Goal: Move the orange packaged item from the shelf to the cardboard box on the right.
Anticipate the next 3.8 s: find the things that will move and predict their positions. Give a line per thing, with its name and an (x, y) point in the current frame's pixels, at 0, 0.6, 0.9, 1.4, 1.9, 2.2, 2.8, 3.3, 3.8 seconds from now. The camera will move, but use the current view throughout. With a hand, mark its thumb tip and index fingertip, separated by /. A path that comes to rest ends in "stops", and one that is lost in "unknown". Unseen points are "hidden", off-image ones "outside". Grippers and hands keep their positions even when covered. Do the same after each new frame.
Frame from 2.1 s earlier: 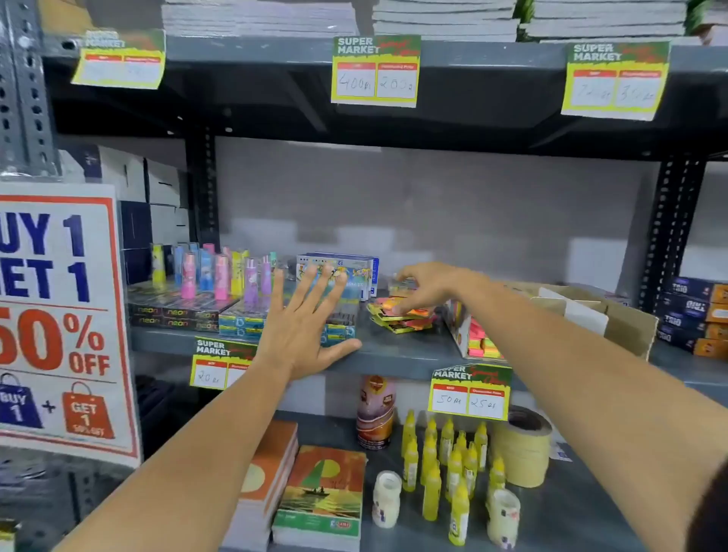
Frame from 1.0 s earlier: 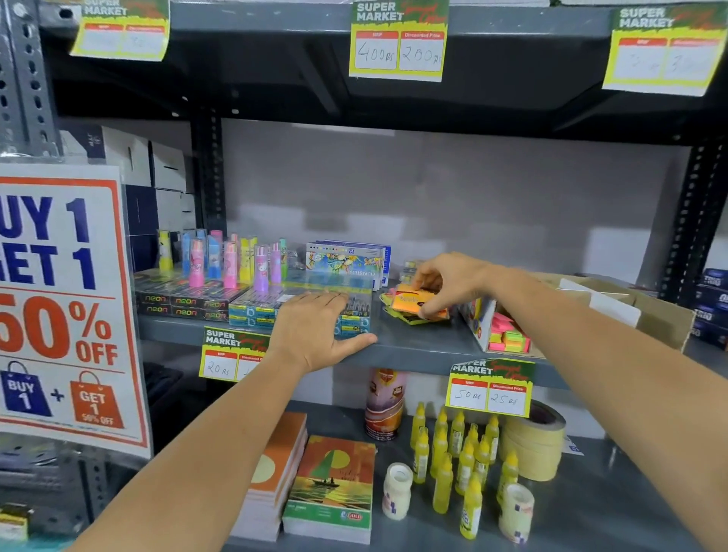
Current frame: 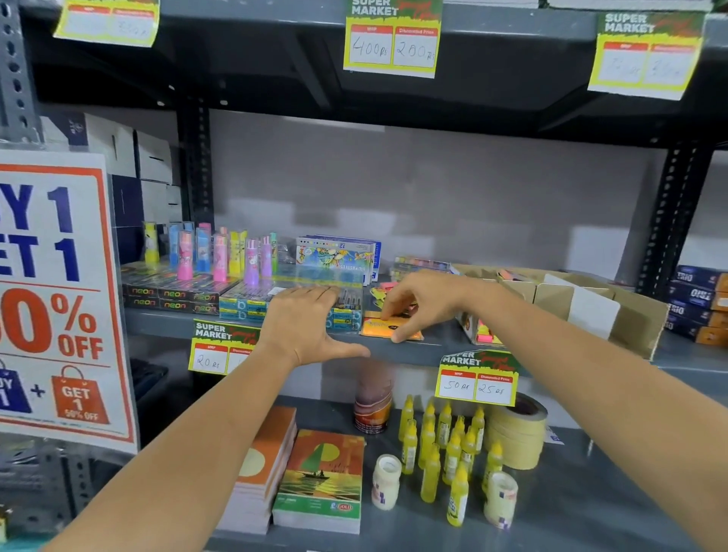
pink packets: hidden (410, 293) (409, 296) (413, 280) (419, 308) (420, 310) (429, 324) (436, 335) (440, 330)
yellow packets: hidden hidden hidden (397, 296) (397, 296) (397, 296) (397, 296) (397, 296) (380, 292)
right hand: (388, 335)/(382, 320) (379, 285)/(409, 287) (375, 287)/(406, 282) (397, 285)/(427, 272) (412, 310)/(436, 313) (409, 308)/(436, 314) (418, 312)/(437, 321) (419, 302)/(438, 318) (373, 306)/(388, 287)

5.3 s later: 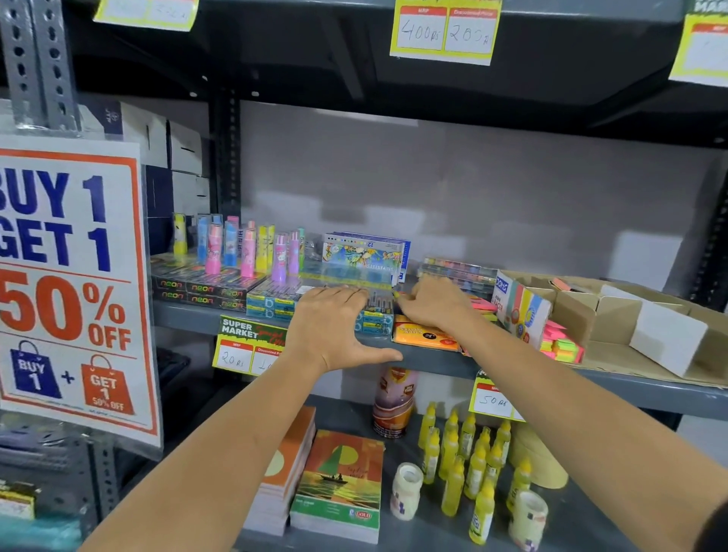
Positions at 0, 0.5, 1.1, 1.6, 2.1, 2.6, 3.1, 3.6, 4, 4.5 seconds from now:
yellow packets: (402, 318) (401, 313) (419, 308) stops
right hand: (395, 291)/(415, 308) (393, 301)/(412, 310) (440, 300)/(453, 290) (435, 301)/(455, 292) (439, 275)/(469, 274) (454, 319)/(479, 311) (452, 307)/(490, 305) (442, 302)/(458, 286) (439, 311)/(452, 294) (434, 295)/(460, 290)

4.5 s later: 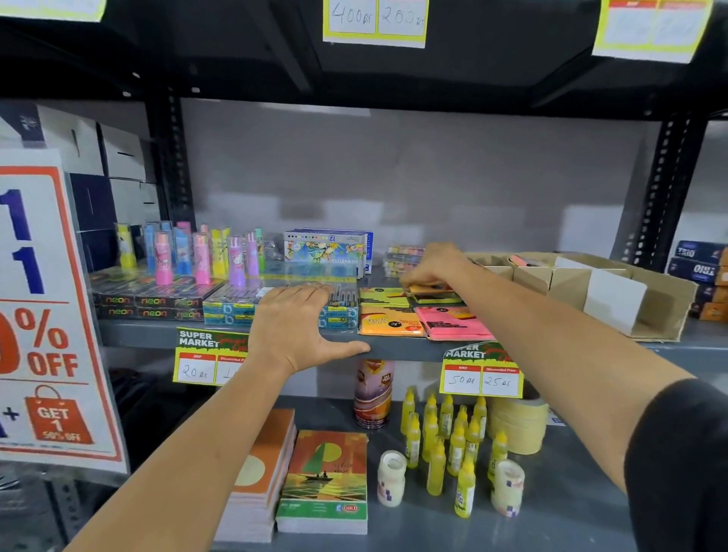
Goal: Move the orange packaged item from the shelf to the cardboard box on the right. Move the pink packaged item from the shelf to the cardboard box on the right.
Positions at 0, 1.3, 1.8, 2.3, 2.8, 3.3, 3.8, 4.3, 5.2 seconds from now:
right hand: (399, 283)/(423, 275) (384, 328)/(375, 308) (426, 295)/(414, 269) (436, 302)/(409, 283) (410, 284)/(399, 256) (376, 302)/(364, 285) (388, 256)/(401, 243) (448, 336)/(494, 317) (428, 336)/(463, 318)

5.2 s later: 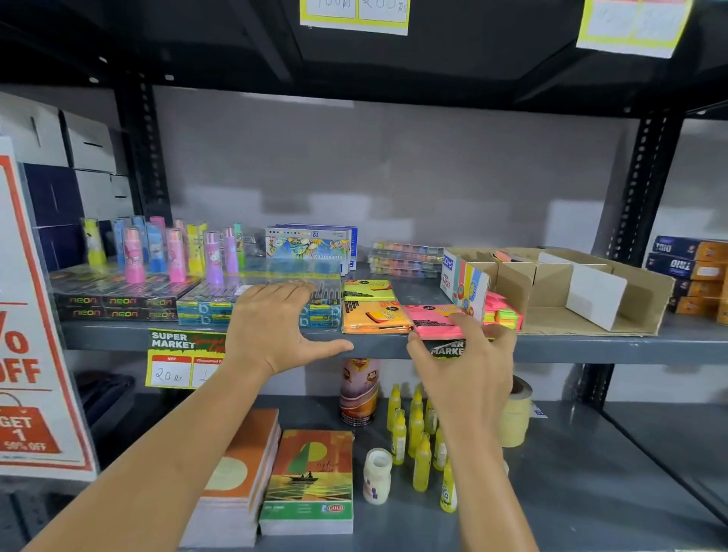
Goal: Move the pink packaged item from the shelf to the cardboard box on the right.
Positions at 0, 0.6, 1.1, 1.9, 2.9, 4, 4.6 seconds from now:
pink packets: (436, 321) (442, 323) (456, 321) (521, 305) (608, 326) (592, 322) (645, 345)
right hand: (413, 334)/(448, 315) (417, 336)/(449, 313) (431, 334)/(465, 309) (470, 324)/(507, 293) (557, 325)/(593, 310) (540, 320)/(557, 322) (524, 313)/(544, 308)

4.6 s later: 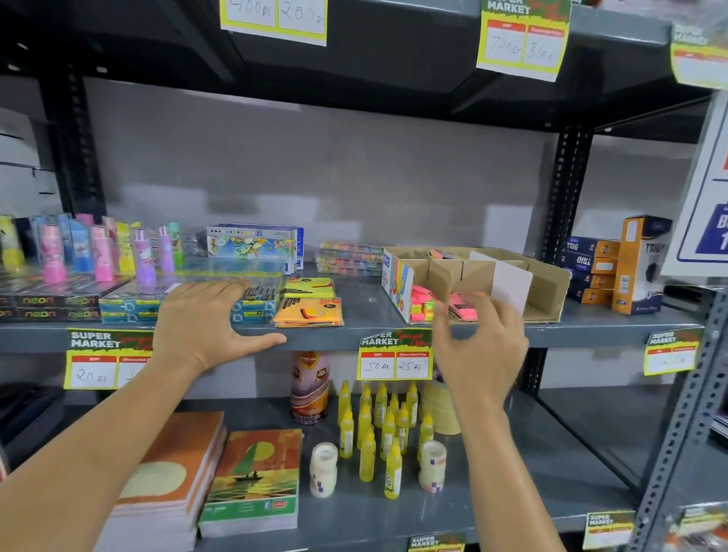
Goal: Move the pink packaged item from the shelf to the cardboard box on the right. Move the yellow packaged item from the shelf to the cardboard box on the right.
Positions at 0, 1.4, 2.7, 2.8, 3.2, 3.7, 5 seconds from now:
orange packets: (308, 312) (298, 310) (382, 280) (406, 276) (472, 280) (484, 304) (473, 298)
right hand: (441, 303)/(460, 299) (282, 321)/(316, 310) (362, 303)/(387, 282) (383, 301)/(408, 280) (445, 297)/(472, 285) (462, 311)/(487, 301) (461, 309)/(498, 281)

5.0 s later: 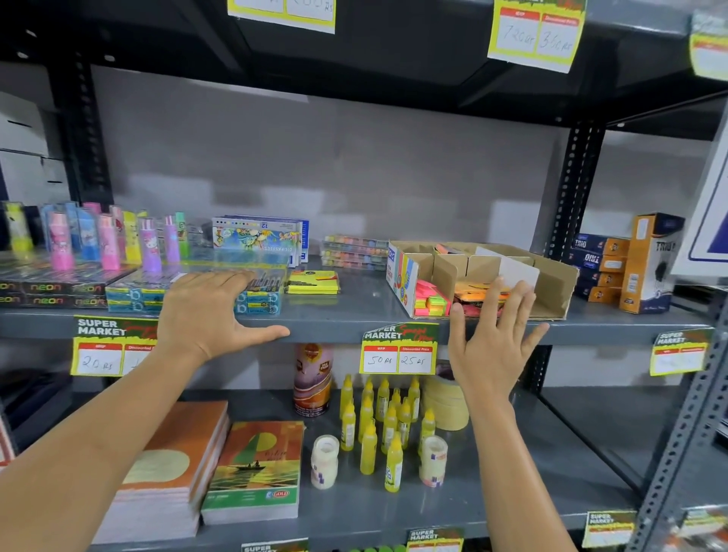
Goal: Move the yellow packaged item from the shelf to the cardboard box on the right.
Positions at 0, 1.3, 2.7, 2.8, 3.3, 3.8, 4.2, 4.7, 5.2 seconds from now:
yellow packets: (313, 282) (313, 282) (301, 279) (300, 279) (302, 277) (299, 279) (302, 276) (302, 277) (316, 258)
right hand: (465, 305)/(504, 278) (467, 308)/(519, 276) (289, 289)/(324, 270) (292, 290)/(323, 272) (288, 284)/(319, 264) (289, 285)/(299, 276) (287, 282)/(324, 259) (293, 284)/(324, 263) (298, 268)/(323, 256)

